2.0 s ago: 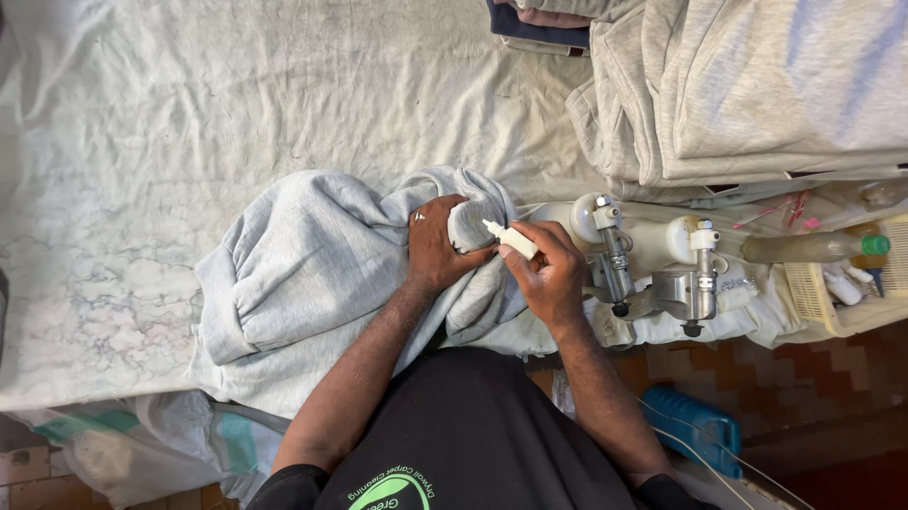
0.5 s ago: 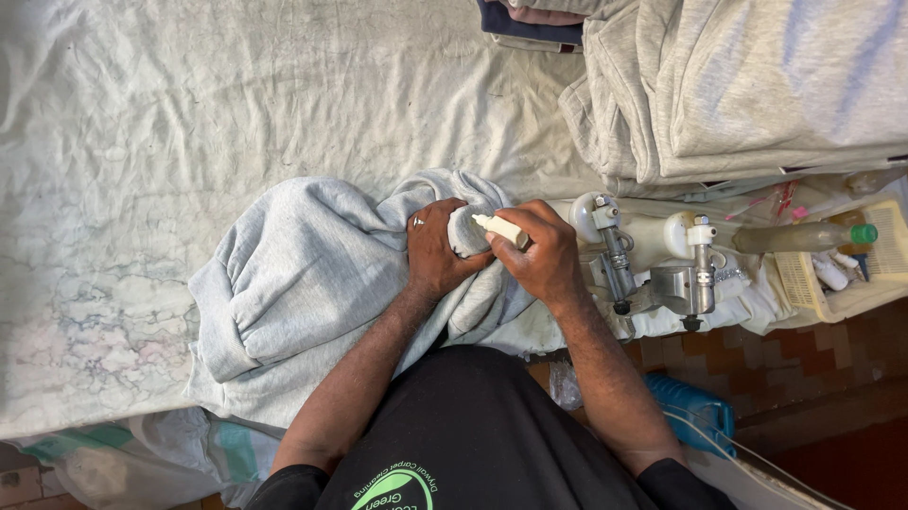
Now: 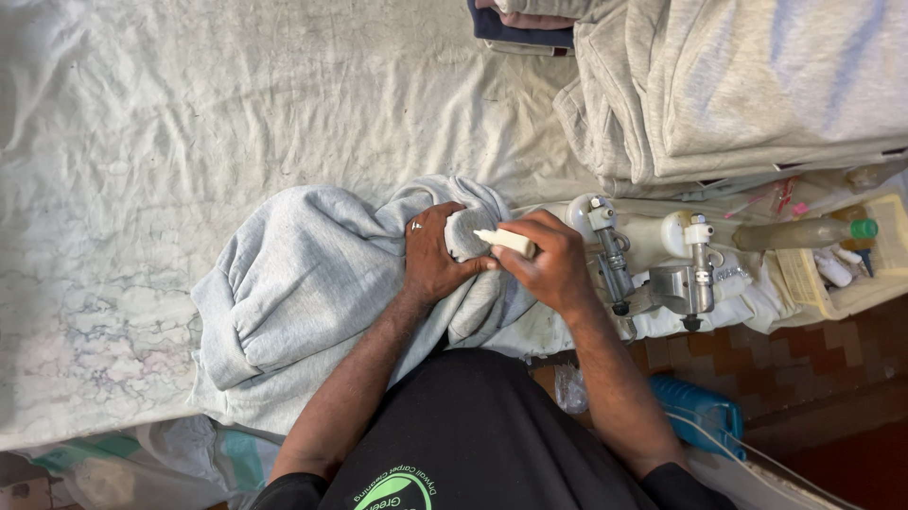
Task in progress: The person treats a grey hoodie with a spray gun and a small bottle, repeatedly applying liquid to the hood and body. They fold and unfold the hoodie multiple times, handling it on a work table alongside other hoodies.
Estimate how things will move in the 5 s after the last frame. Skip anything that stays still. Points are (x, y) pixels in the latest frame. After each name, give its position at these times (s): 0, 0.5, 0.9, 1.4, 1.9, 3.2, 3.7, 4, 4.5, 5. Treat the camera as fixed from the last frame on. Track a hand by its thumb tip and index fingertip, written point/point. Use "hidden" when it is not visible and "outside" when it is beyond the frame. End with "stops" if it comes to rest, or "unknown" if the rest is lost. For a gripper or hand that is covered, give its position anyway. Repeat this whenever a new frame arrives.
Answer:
grey hoodie: (338, 290) (338, 291) (338, 292) (340, 290) (338, 289) (342, 290) (347, 287) (360, 283) stops
small white dropper bottle: (511, 242) (505, 249) (498, 231) (540, 256) (534, 253) (512, 246) (727, 357) (733, 333) (649, 303) (645, 302)
left hand: (497, 266)/(460, 209) (493, 272)/(462, 206) (491, 265)/(461, 208) (465, 268)/(452, 206) (444, 244)/(454, 203) (464, 262)/(446, 199) (475, 265)/(442, 205) (470, 265)/(429, 207) (461, 261)/(412, 207) (461, 259)/(412, 210)
right hand: (500, 247)/(504, 225) (494, 253)/(497, 231) (487, 243)/(491, 219) (531, 263)/(533, 242) (523, 260)/(529, 240) (509, 255)/(512, 236) (736, 379)/(745, 350) (729, 344)/(750, 338) (647, 310)/(664, 305) (714, 274)/(725, 292)

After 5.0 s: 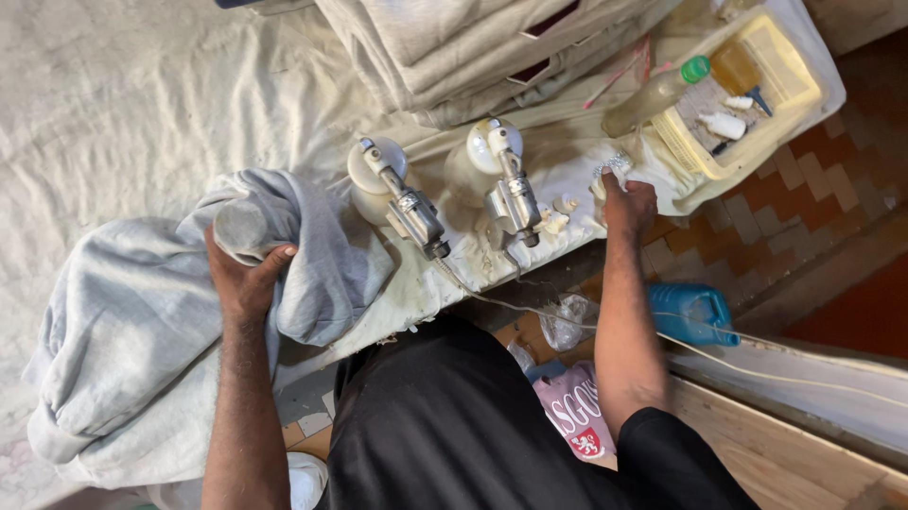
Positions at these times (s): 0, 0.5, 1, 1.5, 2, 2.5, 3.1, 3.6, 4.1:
small cream dropper bottle: (607, 184) (655, 221) (394, 246) (254, 231) (256, 226) (247, 214) (257, 212) (254, 214) (264, 232)
left hand: (297, 250)/(234, 216) (301, 250)/(240, 203) (319, 224)/(245, 184) (327, 231)/(284, 189) (333, 232)/(286, 190) (332, 233)/(289, 192) (336, 239)/(286, 190) (333, 232)/(283, 192) (319, 245)/(277, 194)
right hand: (605, 172)/(627, 186) (660, 228)/(677, 199) (456, 240)/(442, 211) (301, 231)/(303, 205) (300, 228)/(297, 202) (295, 219)/(290, 192) (301, 214)/(298, 189) (299, 217)/(296, 192) (286, 241)/(286, 210)

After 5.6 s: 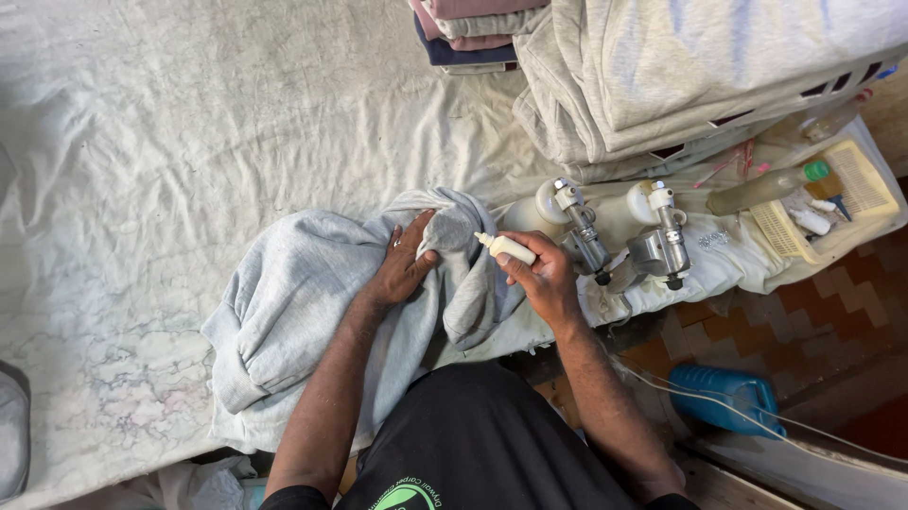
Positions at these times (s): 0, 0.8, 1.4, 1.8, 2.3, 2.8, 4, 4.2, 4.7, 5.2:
grey hoodie: (340, 312) (341, 289) (347, 290) (355, 291) (348, 295) (346, 303) (338, 305) stops
small cream dropper bottle: (509, 249) (774, 292) (696, 256) (693, 250) stops
metal spray gun with white tank: (572, 224) (572, 224) (572, 224) (572, 224) (572, 224) (561, 229) (556, 328) (556, 327) (551, 337) (547, 338)
left hand: (439, 254)/(431, 211) (446, 259)/(408, 216) (438, 259)/(398, 221) (450, 262)/(400, 217) (455, 268)/(403, 210) (450, 252)/(408, 200) (469, 248)/(429, 211) (469, 248)/(429, 211) (430, 248)/(424, 210) (457, 262)/(425, 209)
right hand: (502, 258)/(501, 238) (746, 307)/(764, 294) (673, 265)/(686, 252) (671, 261)/(684, 249) (681, 261)/(700, 245) (530, 275)/(544, 259) (551, 373)/(560, 347) (549, 373)/(558, 346) (545, 379)/(556, 348) (539, 376)/(552, 346)

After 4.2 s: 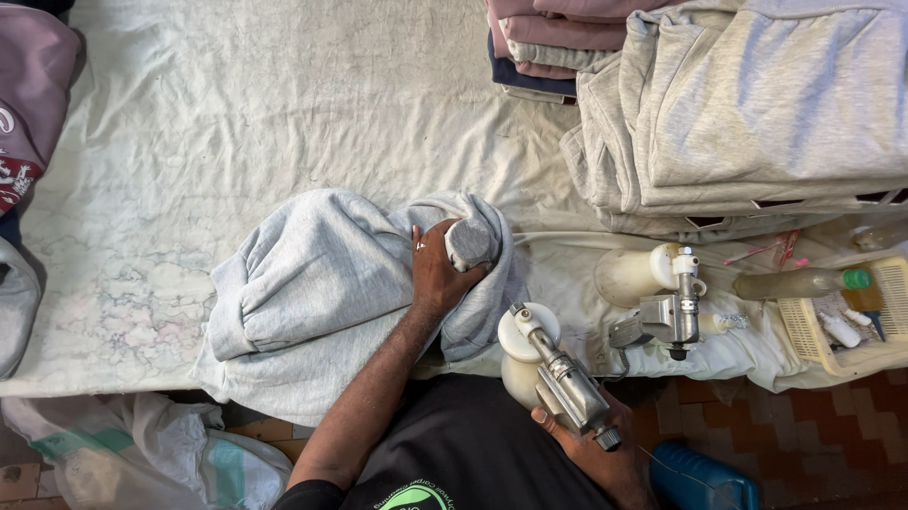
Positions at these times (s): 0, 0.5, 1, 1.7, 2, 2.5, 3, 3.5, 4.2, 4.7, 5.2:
left hand: (487, 267)/(458, 221) (449, 257)/(454, 219) (473, 278)/(455, 219) (461, 267)/(451, 217) (456, 274)/(447, 217) (480, 272)/(469, 214) (487, 270)/(463, 215) (480, 272)/(460, 200) (491, 265)/(435, 211) (448, 254)/(443, 213) (460, 263)/(446, 215)

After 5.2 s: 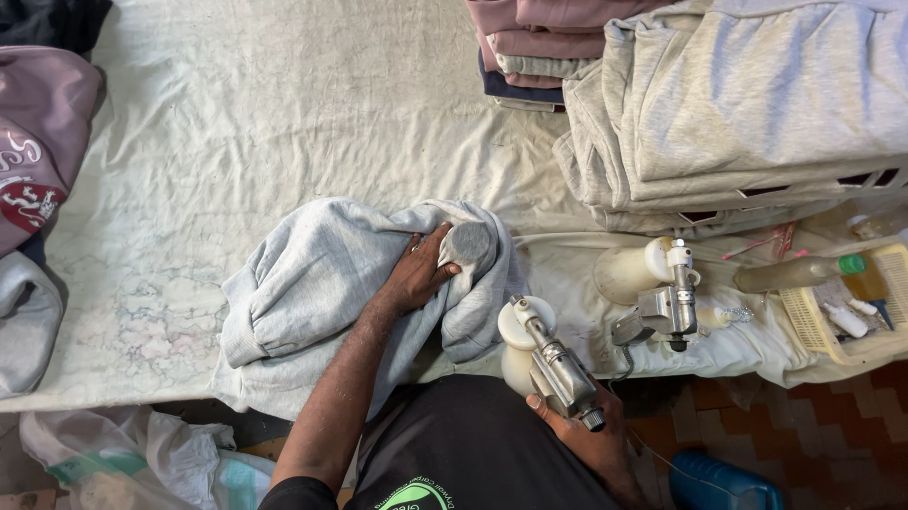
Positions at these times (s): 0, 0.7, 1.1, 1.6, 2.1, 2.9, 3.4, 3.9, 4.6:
metal spray gun with white tank: (548, 360) (561, 365) (555, 371) (543, 360) (538, 372) (536, 375) (546, 370) (579, 275) (588, 279)
left hand: (461, 268)/(447, 223) (472, 273)/(470, 212) (488, 277)/(472, 217) (492, 271)/(467, 227) (485, 301)/(471, 246) (487, 303)/(471, 253) (490, 283)/(461, 238) (484, 267)/(447, 228) (467, 270)/(428, 232)
right hand: (530, 402)/(554, 376) (534, 404)/(558, 378) (536, 413)/(559, 383) (532, 408)/(556, 381) (530, 424)/(556, 396) (523, 425)/(548, 393) (537, 410)/(555, 386) (549, 302)/(559, 288) (665, 370)/(686, 365)

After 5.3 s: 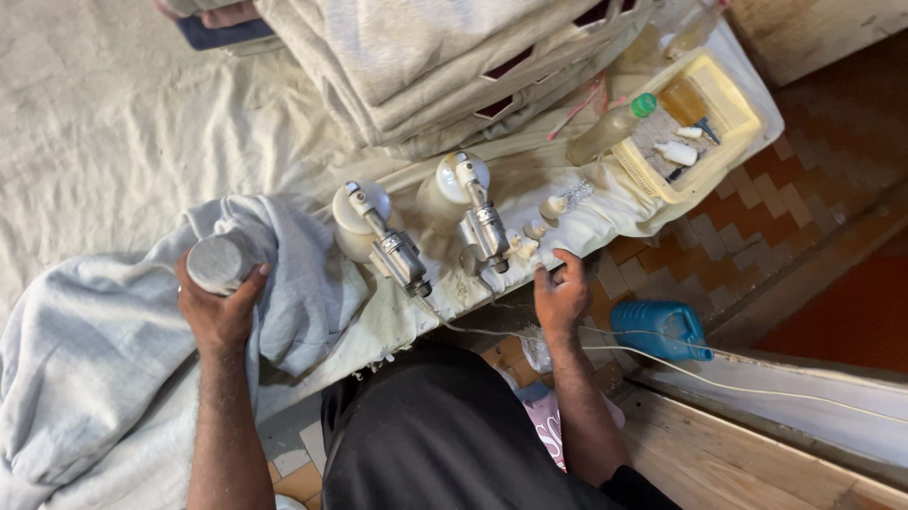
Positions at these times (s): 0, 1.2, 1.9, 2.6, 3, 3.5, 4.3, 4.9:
small white dropper bottle: (524, 248) (433, 291) (323, 282) (322, 270) (516, 302) (558, 249) (537, 245) hidden
small cream dropper bottle: (553, 207) (553, 207) (553, 207) (553, 207) (553, 207) (553, 207) (560, 201) (314, 295)
left hand: (265, 267)/(205, 246) (290, 266)/(238, 226) (321, 284)/(257, 244) (313, 279)/(251, 238) (294, 264)/(233, 234) (283, 268)/(220, 242) (278, 267)/(215, 243) (295, 263)/(240, 226)
right hand: (539, 266)/(558, 250) (431, 306)/(437, 267) (312, 297)/(305, 267) (312, 285)/(309, 257) (519, 320)/(525, 285) (550, 258)/(567, 248) (554, 204)/(568, 184) (355, 297)/(349, 263)

